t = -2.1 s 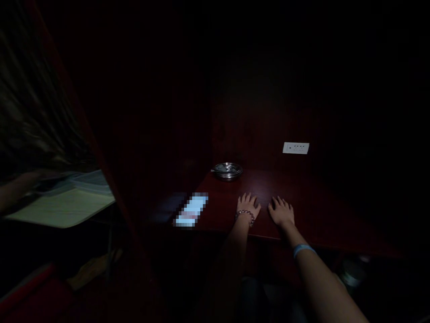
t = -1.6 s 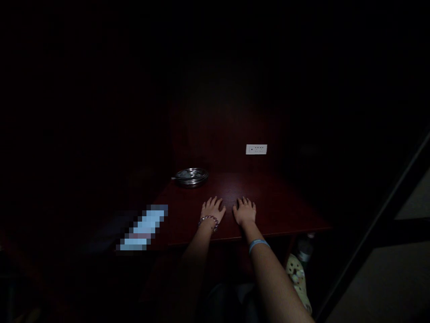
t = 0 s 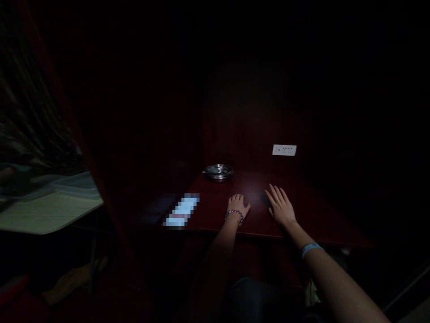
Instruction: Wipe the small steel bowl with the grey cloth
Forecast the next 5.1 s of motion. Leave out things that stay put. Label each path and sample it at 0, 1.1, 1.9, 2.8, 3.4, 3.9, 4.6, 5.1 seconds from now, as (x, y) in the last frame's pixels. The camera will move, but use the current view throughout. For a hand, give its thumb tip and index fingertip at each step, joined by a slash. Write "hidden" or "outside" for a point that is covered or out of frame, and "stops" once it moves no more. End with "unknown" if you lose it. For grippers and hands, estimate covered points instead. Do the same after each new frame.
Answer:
grey cloth: (218, 170) (218, 170) (218, 170) (218, 170) (222, 171) (257, 189) (256, 187) (248, 201)
left hand: (249, 204)/(244, 197) (246, 201)/(242, 196) (234, 185)/(231, 180) (229, 182)/(224, 175) (235, 180)/(233, 169) (255, 200)/(257, 183) (259, 198)/(258, 187) (243, 191)/(238, 180)
right hand: (269, 208)/(266, 191) (251, 200)/(255, 194) (251, 201)/(256, 194) (252, 201)/(256, 195) (252, 201)/(256, 195) (255, 200)/(260, 194) (254, 199)/(256, 190) (268, 192)/(273, 186)

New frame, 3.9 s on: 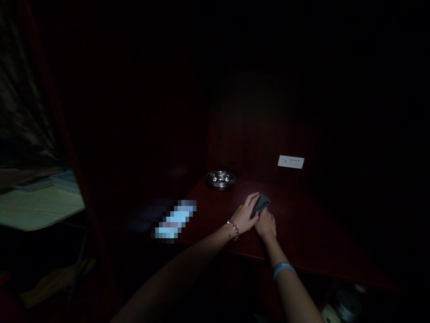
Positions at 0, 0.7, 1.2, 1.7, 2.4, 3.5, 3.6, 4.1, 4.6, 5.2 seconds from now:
grey cloth: (261, 204) (259, 201) (250, 215) (249, 219) stops
left hand: (257, 215)/(261, 196) (262, 213)/(262, 201) (244, 203)/(241, 190) (250, 219)/(248, 208) (248, 215)/(245, 204) stops
right hand: (257, 214)/(263, 207) (256, 214)/(258, 203) (272, 207)/(278, 201) (250, 212)/(250, 204) (254, 213)/(259, 203) (249, 216)/(251, 207) (250, 216)/(253, 207) (255, 218)/(255, 209) stops

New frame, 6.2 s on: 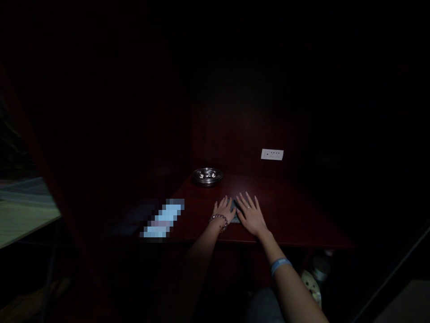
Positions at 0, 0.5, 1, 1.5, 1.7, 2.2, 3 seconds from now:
grey cloth: (237, 212) (246, 208) (248, 207) (248, 207) (248, 207) (248, 207) (261, 207)
small steel bowl: (208, 175) (208, 175) (208, 175) (208, 173) (208, 173) (210, 173) (238, 202)
left hand: (235, 208)/(232, 199) (225, 195)/(221, 186) (214, 180)/(211, 173) (214, 176)/(209, 177) (213, 177)/(209, 177) (213, 173)/(211, 174) (242, 212)/(242, 215)
right hand: (239, 211)/(238, 199) (244, 210)/(245, 203) (245, 209)/(247, 202) (245, 209)/(247, 202) (245, 209)/(247, 202) (245, 209)/(247, 202) (254, 211)/(259, 203)

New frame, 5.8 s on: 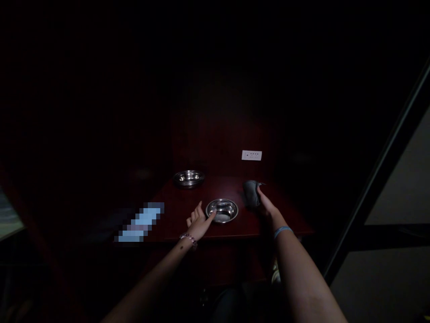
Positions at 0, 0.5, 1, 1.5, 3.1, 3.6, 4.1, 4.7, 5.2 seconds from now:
grey cloth: (252, 194) (241, 193) (233, 199) (231, 202) (231, 207) (231, 203) (229, 205) (225, 208) (232, 210)
small steel bowl: (222, 211) (221, 211) (219, 205) (217, 206) (219, 206) (222, 194) (223, 195) (221, 195) (225, 199)
left hand: (213, 212)/(202, 203) (208, 207)/(210, 205) (208, 201)/(209, 197) (207, 201)/(208, 198) (209, 198)/(210, 195) (225, 207)/(224, 202) (218, 205)/(222, 204) (214, 204)/(220, 208) (218, 206)/(222, 212)
right hand: (257, 189)/(245, 196) (246, 189)/(240, 193) (238, 188)/(227, 195) (235, 194)/(232, 192) (228, 202)/(230, 210) (228, 198)/(226, 203) unknown

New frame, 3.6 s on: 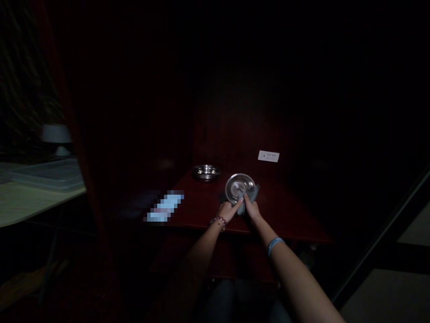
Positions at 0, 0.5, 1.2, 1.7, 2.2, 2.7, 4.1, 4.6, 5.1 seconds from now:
left hand: (243, 202)/(241, 198) (236, 199)/(239, 200) (232, 198)/(237, 203) (235, 201)/(239, 207) (239, 199)/(239, 201) (241, 201)/(239, 208) (236, 198)/(238, 205) (235, 196)/(237, 202) (235, 195)/(237, 198)

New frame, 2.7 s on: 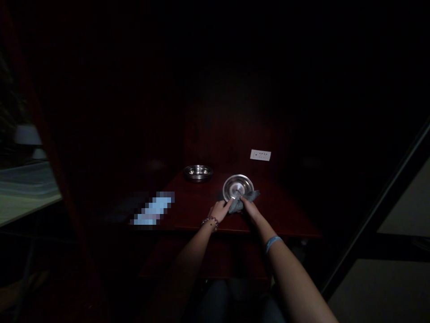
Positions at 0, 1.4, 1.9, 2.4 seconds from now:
left hand: (233, 200)/(231, 208) (228, 197)/(230, 205) (226, 195)/(228, 201) (226, 195)/(228, 198)

